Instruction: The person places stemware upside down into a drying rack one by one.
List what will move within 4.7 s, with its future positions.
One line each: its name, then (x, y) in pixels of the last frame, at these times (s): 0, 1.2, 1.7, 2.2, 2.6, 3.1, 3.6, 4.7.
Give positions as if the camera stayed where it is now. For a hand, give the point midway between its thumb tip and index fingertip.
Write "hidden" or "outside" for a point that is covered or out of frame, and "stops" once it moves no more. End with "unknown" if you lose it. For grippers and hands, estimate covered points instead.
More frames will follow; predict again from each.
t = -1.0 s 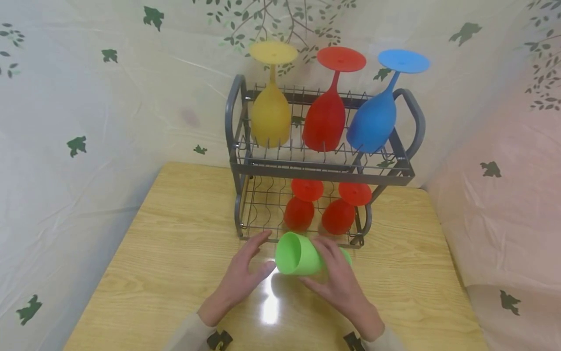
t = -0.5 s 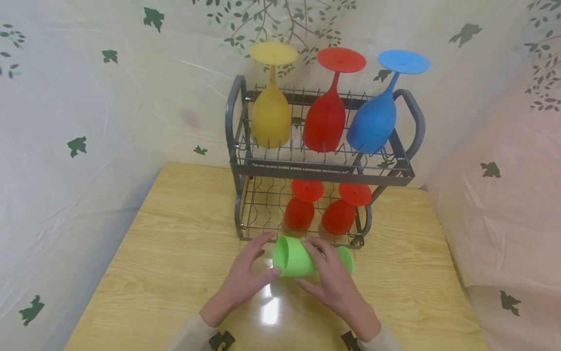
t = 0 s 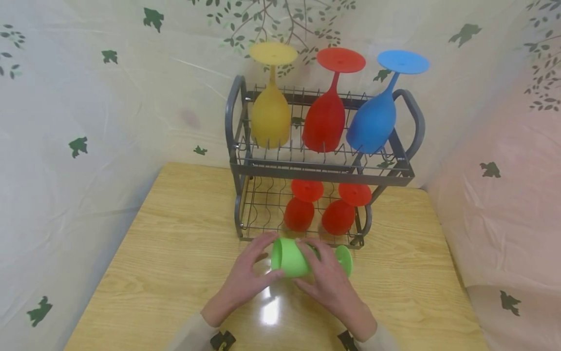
green plastic wine glass: (301, 258) (296, 254) (290, 249) (287, 247) (283, 243) (284, 241) (287, 241) (289, 237)
left hand: (283, 253) (275, 249) (265, 245) (259, 242) (252, 237) stops
right hand: (296, 262) (298, 259) (319, 250) (332, 247) (328, 245) (318, 247) (303, 246) (295, 239)

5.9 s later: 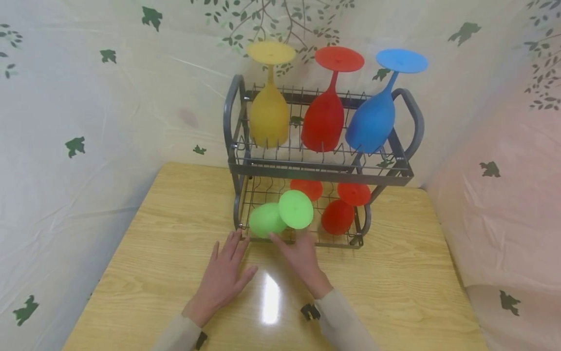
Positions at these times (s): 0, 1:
green plastic wine glass: (275, 217) (264, 212)
right hand: (279, 220) (266, 213)

